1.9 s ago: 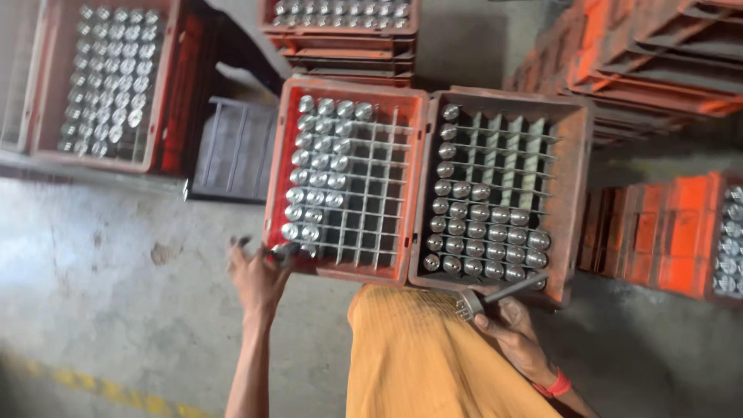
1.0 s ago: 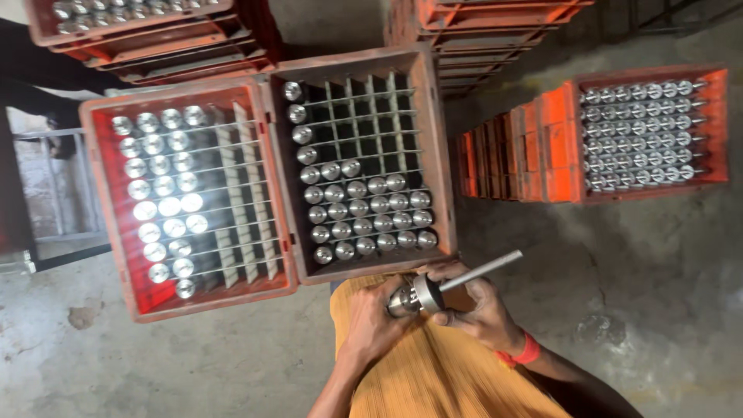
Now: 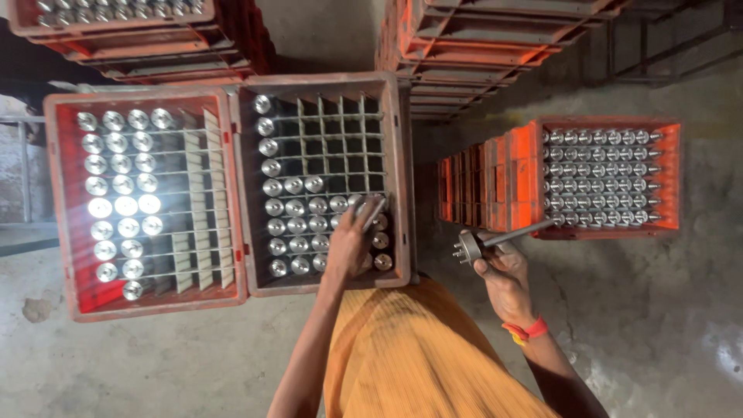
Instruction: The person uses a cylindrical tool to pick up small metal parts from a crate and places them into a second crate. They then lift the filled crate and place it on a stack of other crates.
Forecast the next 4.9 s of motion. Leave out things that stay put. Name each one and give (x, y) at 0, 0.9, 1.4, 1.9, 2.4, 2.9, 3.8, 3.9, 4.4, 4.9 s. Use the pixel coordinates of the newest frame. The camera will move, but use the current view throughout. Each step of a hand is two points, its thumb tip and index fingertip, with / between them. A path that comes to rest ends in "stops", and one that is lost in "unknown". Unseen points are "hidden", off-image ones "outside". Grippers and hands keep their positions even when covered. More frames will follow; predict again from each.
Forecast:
pronged cylindrical metal tool with rod handle: (492, 240) (359, 268) (353, 261) (375, 274) (404, 310) (421, 278) (426, 265) (424, 266) (377, 259) (379, 260)
shiny steel cylinder part: (132, 290) (157, 283) (176, 268) (326, 287) (362, 303) (372, 292) (342, 182) stops
shiny steel cylinder part: (132, 269) (132, 269) (132, 269) (132, 269) (132, 269) (132, 269) (132, 269) (132, 269) (145, 266) (245, 259)
left hand: (373, 229)/(370, 197) (185, 276)/(167, 286) (242, 261)/(232, 265) (353, 298)/(344, 279) (379, 315)/(382, 294) (388, 305)/(386, 280) (273, 242)/(266, 231) (224, 253)/(214, 241) (175, 262)/(153, 257) (287, 248)/(284, 257)
right hand: (476, 265)/(475, 236) (362, 295)/(357, 263) (342, 288)/(343, 262) (354, 306)/(356, 276) (398, 351)/(390, 272) (405, 292)/(400, 273) (426, 272)/(420, 257) (426, 270)/(418, 251) (374, 268)/(371, 251) (371, 271)/(370, 258)

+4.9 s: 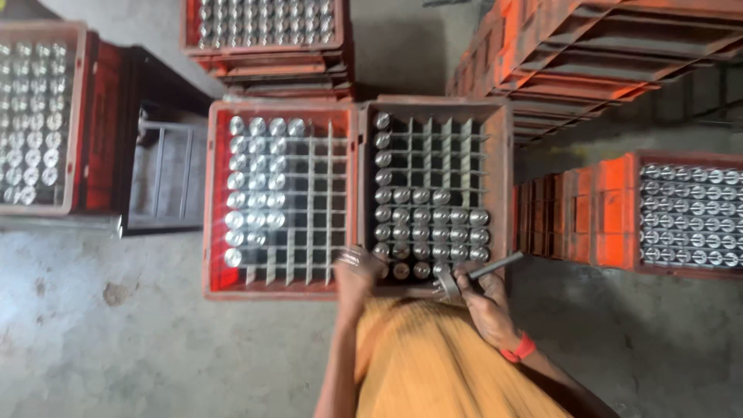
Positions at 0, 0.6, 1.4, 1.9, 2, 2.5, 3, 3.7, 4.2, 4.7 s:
pronged cylindrical metal tool with rod handle: (469, 276) (491, 289) (516, 276) (479, 269) (475, 271) (467, 281) (497, 308) (559, 274) (508, 278) (478, 283)
shiny steel cylinder part: (354, 259) (460, 297) (461, 197) stops
shiny steel cylinder part: (233, 257) (233, 257) (233, 257) (234, 256) (232, 259) (374, 268) (458, 303) (472, 203) (482, 198) (482, 198)
shiny steel cylinder part: (276, 219) (276, 219) (276, 219) (276, 219) (276, 219) (276, 219) (276, 219) (276, 219) (276, 219) (271, 241)
left hand: (380, 255)/(376, 263) (472, 319)/(460, 294) (410, 250)/(418, 237) (249, 257)/(229, 244) (244, 263)/(222, 253) (396, 264)/(386, 267) (450, 315)/(448, 294) (450, 229)/(473, 201) (286, 236)/(268, 221) (285, 243)/(265, 229)
right hand: (460, 286)/(460, 274) (473, 297)/(476, 294) (503, 277)/(503, 275) (466, 272)/(466, 268) (463, 276)/(461, 271) (453, 286)/(456, 286) (478, 313)/(482, 309) (539, 276)/(546, 270) (493, 278)/(493, 275) (463, 285)/(463, 285)

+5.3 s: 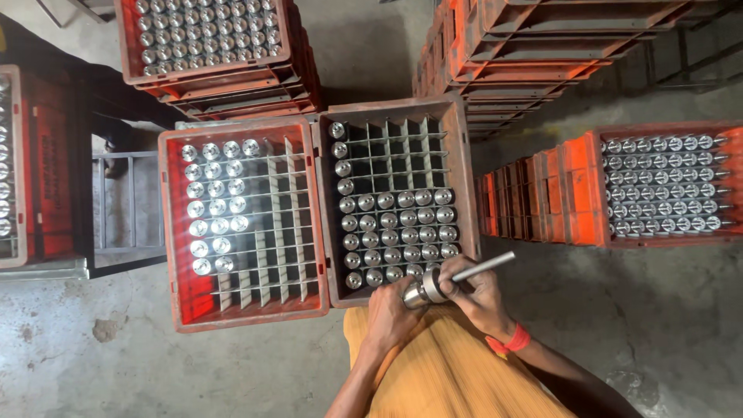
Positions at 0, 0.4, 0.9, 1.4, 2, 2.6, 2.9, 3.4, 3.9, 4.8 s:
pronged cylindrical metal tool with rod handle: (457, 278) (474, 266) (491, 259) (472, 256) (436, 277) (470, 296) (488, 272) (492, 272) (478, 278) (451, 272)
shiny steel cylinder part: (416, 295) (426, 291) (363, 184) stops
shiny steel cylinder part: (224, 264) (224, 264) (224, 264) (227, 262) (275, 278) (430, 308) (427, 292) (384, 184) (386, 179) (386, 179)
shiny steel cylinder part: (202, 266) (202, 266) (202, 266) (202, 266) (202, 266) (202, 266) (202, 266) (202, 266) (207, 262) (399, 295)
left hand: (428, 305)/(419, 289) (438, 306)/(427, 276) (356, 209)/(363, 176) (242, 266)/(215, 253) (308, 265)/(294, 267) (448, 317)/(434, 299) (438, 304)/(429, 283) (377, 200)/(388, 180) (230, 264)/(197, 254) (415, 304)/(403, 291)
right hand: (440, 287)/(444, 284) (461, 270)/(462, 269) (475, 260)/(476, 260) (458, 263)/(459, 257) (422, 287)/(425, 286) (453, 307)/(457, 303) (475, 280)/(478, 279) (477, 279)/(477, 278) (464, 282)/(465, 280) (435, 278)/(438, 277)

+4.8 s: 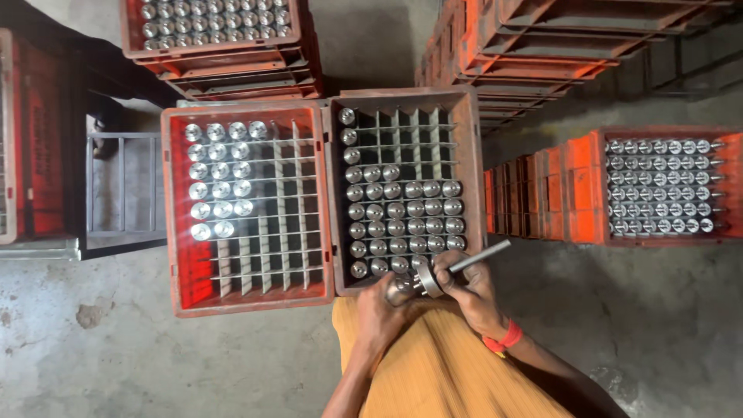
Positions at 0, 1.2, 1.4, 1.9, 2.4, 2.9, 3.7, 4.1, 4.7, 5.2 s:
pronged cylindrical metal tool with rod handle: (453, 268) (522, 244) (501, 255) (485, 264) (444, 271) (459, 275) (503, 255) (501, 267) (451, 264) (451, 264)
shiny steel cylinder part: (401, 290) (413, 177) (411, 173) (414, 167) stops
shiny steel cylinder part: (223, 229) (223, 229) (223, 229) (226, 229) (246, 262) (422, 288) (431, 171) (436, 166) stops
shiny steel cylinder part: (201, 231) (201, 231) (201, 231) (201, 231) (201, 231) (201, 231) (201, 231) (201, 231) (200, 262) (410, 287)
left hand: (414, 300)/(402, 287) (410, 199)/(402, 168) (400, 188)/(411, 163) (242, 228)/(217, 217) (275, 257)/(259, 249) (427, 296)/(419, 286) (410, 190)/(429, 162) (253, 222)/(234, 212) (215, 271)/(198, 247) (420, 297)/(411, 283)
right hand: (437, 274)/(439, 274) (504, 244)/(506, 245) (484, 254)/(486, 255) (470, 268)/(471, 263) (430, 277)/(430, 273) (443, 284)/(446, 281) (486, 255)/(490, 252) (486, 266)/(486, 264) (438, 267)/(439, 265) (434, 271)/(437, 270)

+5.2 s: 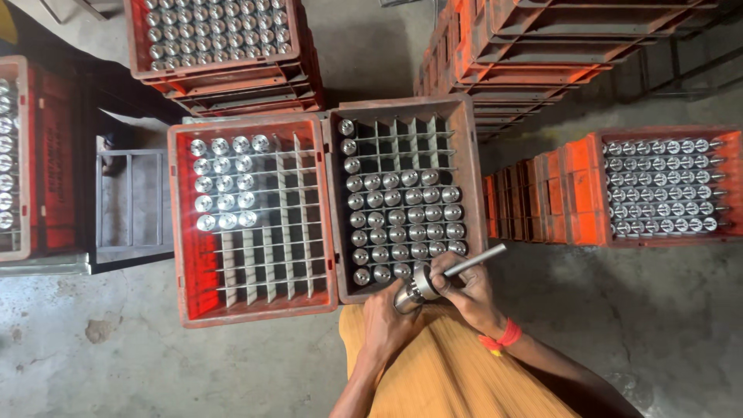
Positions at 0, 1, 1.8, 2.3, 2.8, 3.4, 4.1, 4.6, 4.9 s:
pronged cylindrical metal tool with rod handle: (449, 272) (490, 284) (511, 262) (481, 262) (442, 261) (459, 266) (477, 260) (463, 263) (456, 271)
shiny steel cylinder part: (409, 296) (453, 297) (454, 172) stops
shiny steel cylinder part: (247, 218) (247, 218) (247, 218) (251, 217) (340, 255) (426, 289) (374, 162) stops
shiny steel cylinder part: (228, 221) (228, 221) (228, 221) (228, 221) (228, 221) (228, 221) (228, 221) (234, 217) (228, 241)
left hand: (420, 306)/(410, 293) (457, 314)/(449, 289) (407, 208)/(405, 195) (265, 216)/(248, 209) (362, 252)/(357, 255) (436, 304)/(426, 281) (363, 178)/(364, 155) (251, 216)/(227, 206) (248, 240)/(224, 231)
right hand: (432, 279)/(436, 278) (473, 294)/(478, 292) (493, 262)/(495, 260) (466, 261)/(463, 259) (428, 267)/(429, 262) (447, 274)/(449, 273) (462, 263)/(462, 263) (447, 266)/(446, 265) (441, 274)/(442, 271)

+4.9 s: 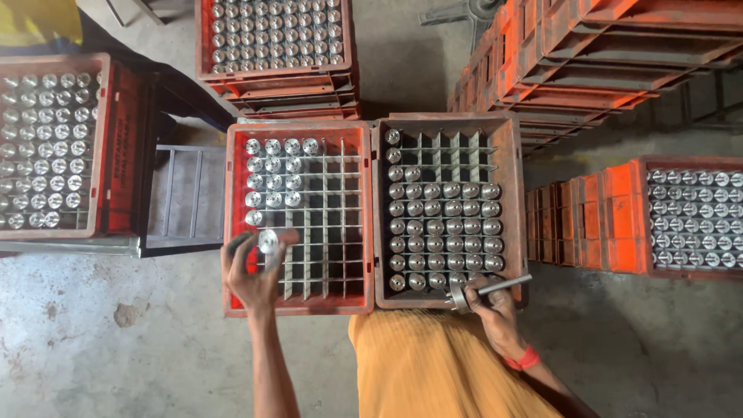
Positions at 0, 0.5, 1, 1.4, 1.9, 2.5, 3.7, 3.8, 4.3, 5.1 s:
pronged cylindrical metal tool with rod handle: (482, 290) (483, 287) (497, 309) (539, 281) (525, 291) (492, 290) (495, 290) (510, 285) (540, 288) (499, 290)
shiny steel cylinder part: (271, 240) (436, 305) (463, 321) (437, 253) (430, 174) stops
shiny steel cylinder part: (253, 217) (253, 217) (253, 217) (253, 217) (253, 217) (255, 218) (457, 304) (455, 293) (440, 177) (452, 172)
left hand: (285, 241)/(263, 231) (445, 316)/(435, 304) (477, 336)/(458, 322) (449, 264)/(435, 246) (415, 195)/(416, 183) (271, 212)/(251, 214) (467, 320)/(452, 298) (460, 304)/(446, 281) (438, 183)/(443, 157) (301, 203)/(285, 193)
right hand: (466, 292)/(468, 289) (467, 294)/(470, 294) (482, 323)/(486, 317) (521, 285)/(523, 284) (508, 294)/(511, 294) (477, 294)/(478, 291) (478, 297)/(482, 296) (494, 288)/(498, 288) (525, 286)/(528, 287) (483, 291)/(485, 292)

